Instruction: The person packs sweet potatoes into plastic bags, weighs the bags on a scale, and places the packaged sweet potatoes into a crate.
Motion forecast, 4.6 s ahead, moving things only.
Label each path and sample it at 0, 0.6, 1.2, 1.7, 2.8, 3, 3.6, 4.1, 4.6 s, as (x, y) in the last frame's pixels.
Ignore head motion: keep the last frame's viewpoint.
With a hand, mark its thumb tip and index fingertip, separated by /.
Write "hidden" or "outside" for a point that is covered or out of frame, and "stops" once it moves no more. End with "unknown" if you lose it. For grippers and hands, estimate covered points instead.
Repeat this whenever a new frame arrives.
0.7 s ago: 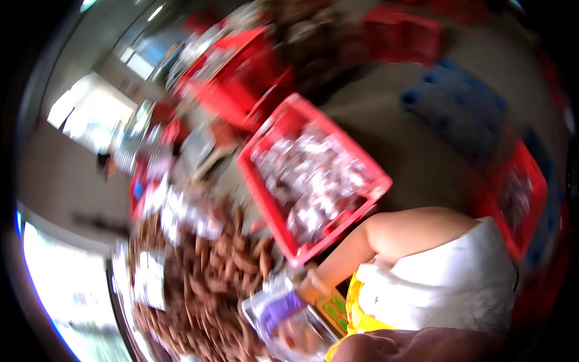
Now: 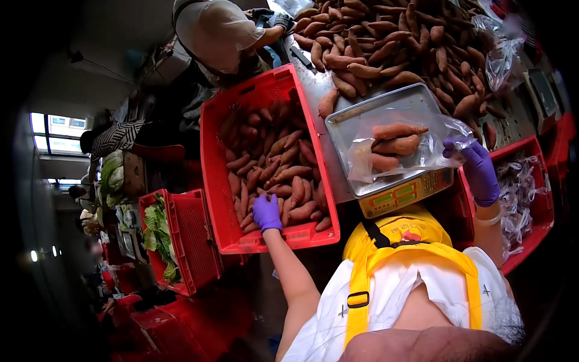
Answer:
clear plastic bag of sweet potatoes: (398, 145) (392, 147) (388, 144) (389, 143) (384, 147) (385, 148) (388, 147) (452, 155) (445, 155)
sweet potato: hidden hidden hidden hidden hidden (261, 147) (291, 152) (429, 150) (418, 140)
left hand: (275, 194)/(268, 196) (272, 135)/(261, 137) (283, 107)/(279, 103) (287, 109)/(286, 117) (267, 138)/(260, 148) (264, 148)/(263, 156) (285, 169)/(291, 153) (416, 173)/(427, 139) (412, 144)/(416, 126)
right hand: (465, 146)/(452, 141) (470, 149)/(459, 150) (452, 132)/(443, 134) (455, 132)/(447, 132) (444, 136)/(437, 138) (445, 135)/(437, 138) (438, 140)/(428, 141) (476, 148)/(463, 138) (483, 155)/(472, 142)

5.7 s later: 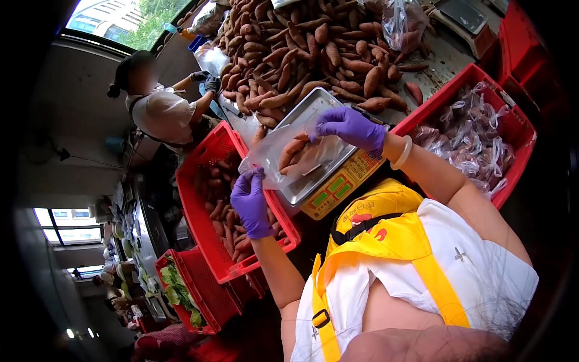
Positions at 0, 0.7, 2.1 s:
clear plastic bag of sweet potatoes: (291, 154) (299, 167) (293, 171)
left hand: (259, 176)/(258, 169) (254, 189)/(264, 173) (298, 158)/(291, 145)
right hand: (321, 132)/(315, 135) (325, 153)/(322, 164) (275, 158)/(258, 149)

